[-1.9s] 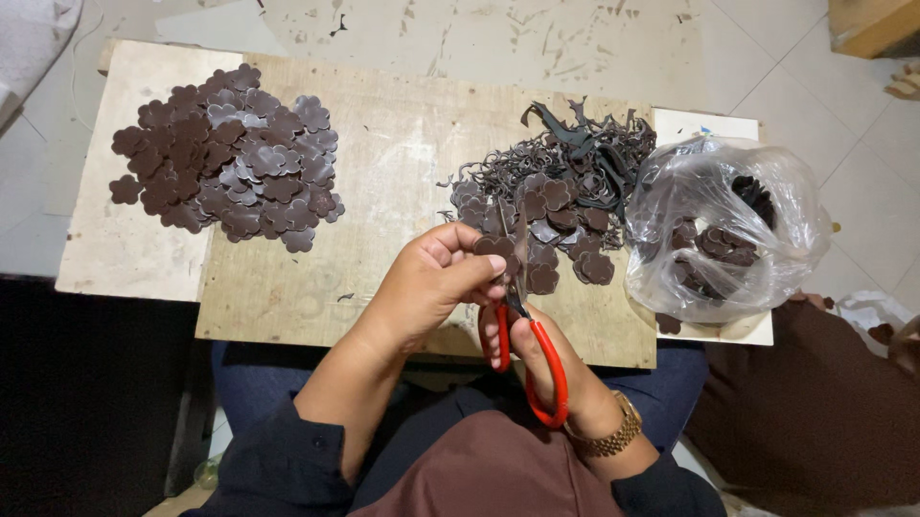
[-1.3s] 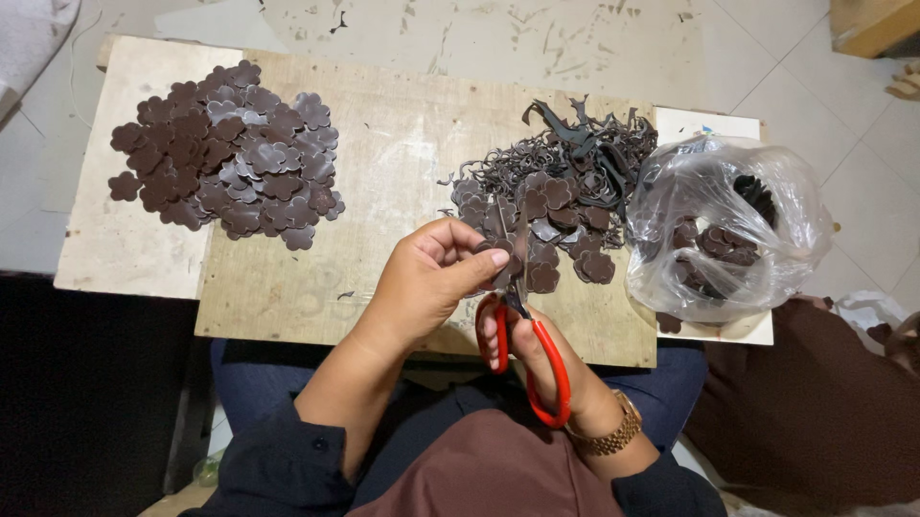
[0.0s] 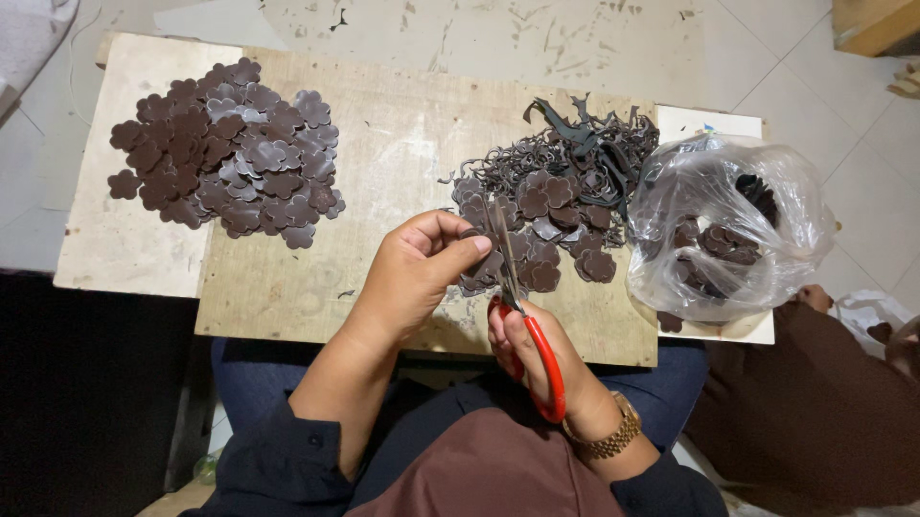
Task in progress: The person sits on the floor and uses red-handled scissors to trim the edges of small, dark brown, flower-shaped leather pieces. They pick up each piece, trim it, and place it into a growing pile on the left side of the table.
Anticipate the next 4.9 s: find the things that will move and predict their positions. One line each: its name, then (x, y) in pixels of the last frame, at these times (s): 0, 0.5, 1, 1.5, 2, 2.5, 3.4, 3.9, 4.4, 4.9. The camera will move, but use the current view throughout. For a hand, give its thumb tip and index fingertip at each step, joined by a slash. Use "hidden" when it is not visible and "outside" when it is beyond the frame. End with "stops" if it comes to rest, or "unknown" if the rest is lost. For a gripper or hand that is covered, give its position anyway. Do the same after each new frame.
red-handled scissors: (513, 302) (511, 302) (509, 304) (508, 305) (515, 297) (578, 279) (597, 273) (542, 290) (508, 306) (509, 306)
brown leather flower piece: (482, 254) (472, 247) (459, 237) (459, 233) (454, 229) (498, 271) (510, 277) (492, 248) (486, 240) (490, 239)
left hand: (480, 243)/(477, 239) (475, 235)/(472, 232) (469, 238)/(463, 226) (467, 241)/(461, 219) (463, 235)/(463, 216) (497, 290)/(495, 251) (501, 312)/(489, 266) (484, 259)/(472, 249) stops
right hand: (513, 313)/(502, 341) (508, 311)/(502, 343) (503, 312)/(499, 343) (500, 313)/(496, 343) (511, 307)/(501, 336) (534, 284)/(534, 292) (537, 283)/(559, 285) (506, 310)/(506, 311) (489, 332)/(482, 326) (489, 330)/(482, 327)

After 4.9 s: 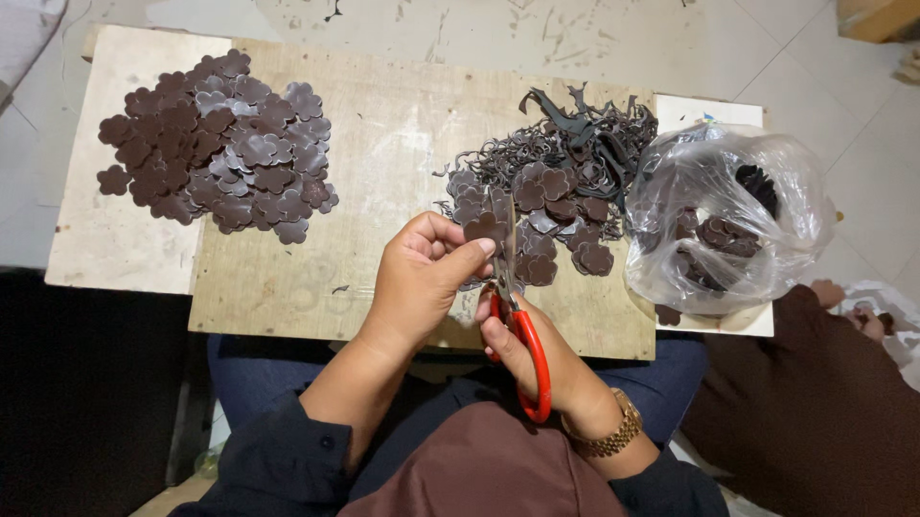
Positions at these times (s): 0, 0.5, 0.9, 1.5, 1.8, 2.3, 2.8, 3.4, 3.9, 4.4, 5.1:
brown leather flower piece: (486, 233) (485, 232) (485, 231) (481, 230) (477, 231) (475, 231) (475, 235) (481, 243) (479, 245) (489, 260) (484, 261)
left hand: (482, 245)/(465, 240) (483, 244)/(466, 239) (483, 244)/(466, 239) (480, 244)/(463, 240) (475, 242)/(458, 239) (474, 241)/(456, 237) (480, 245)/(475, 237) (484, 253)/(479, 250) (477, 246)/(473, 239) (491, 261)/(488, 260) (484, 256)/(483, 261)
right hand: (486, 324)/(479, 321) (490, 321)/(481, 324) (498, 328)/(479, 325) (513, 319)/(488, 333) (510, 321)/(490, 336) (508, 320)/(493, 338) (507, 325)/(488, 333) (515, 338)/(481, 335) stops

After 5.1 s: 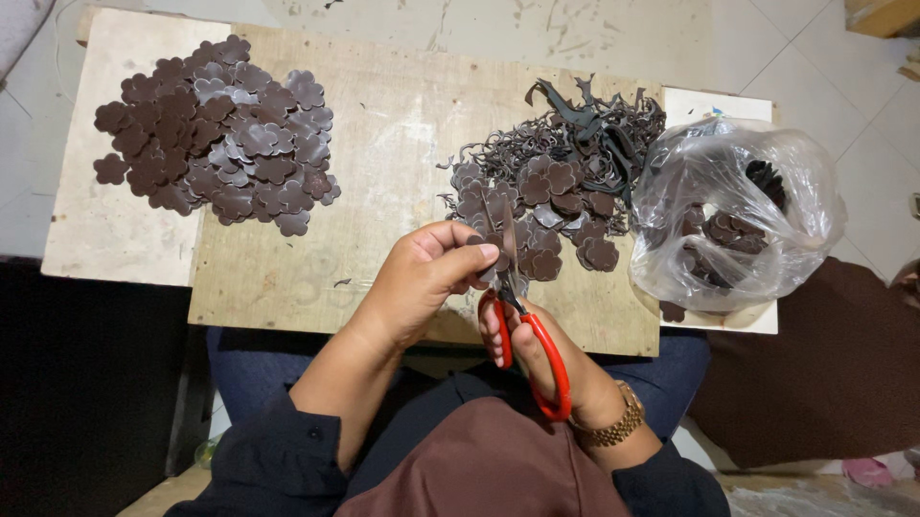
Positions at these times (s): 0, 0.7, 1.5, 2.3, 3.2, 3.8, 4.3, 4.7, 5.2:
brown leather flower piece: (487, 256) (483, 254) (494, 253) (485, 251) (472, 246) (469, 239) (460, 231) (457, 234) (461, 241)
left hand: (488, 250)/(487, 255) (482, 250)/(481, 254) (493, 249)/(488, 251) (481, 247)/(484, 241) (472, 235)/(474, 243) (470, 232)/(469, 238) (465, 233)/(460, 237) (462, 233)/(459, 242) (466, 242)/(463, 247)
right hand: (521, 328)/(488, 333) (518, 326)/(494, 335) (514, 317)/(489, 325) (513, 310)/(503, 334) (510, 306)/(503, 334) (507, 307)/(501, 337) (503, 312)/(504, 339) (503, 311)/(499, 339) (516, 311)/(498, 333)

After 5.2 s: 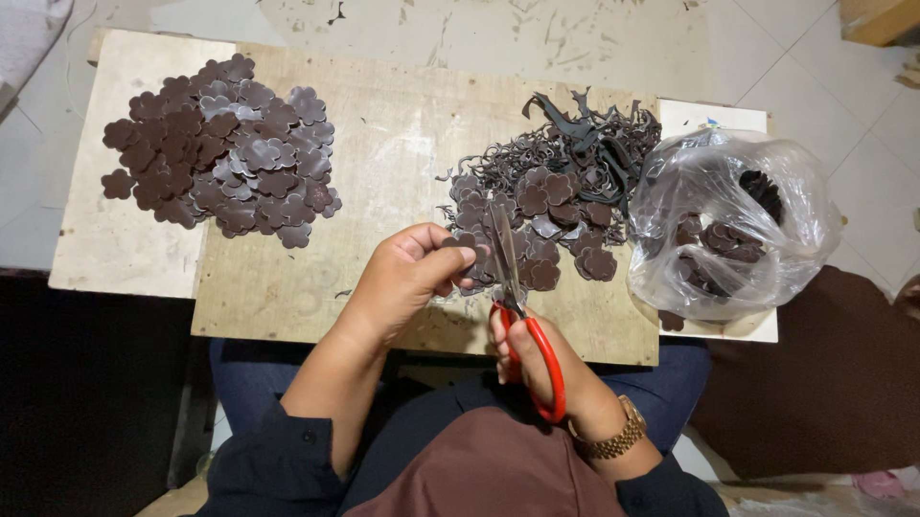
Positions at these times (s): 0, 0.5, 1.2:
red-handled scissors: (515, 306) (508, 313) (545, 285)
brown leather flower piece: (460, 251) (468, 258) (454, 233)
left hand: (465, 253)/(463, 257) (474, 256)/(469, 261) (459, 234)/(463, 233)
right hand: (515, 321)/(499, 343) (508, 330)/(491, 343) (539, 298)/(524, 318)

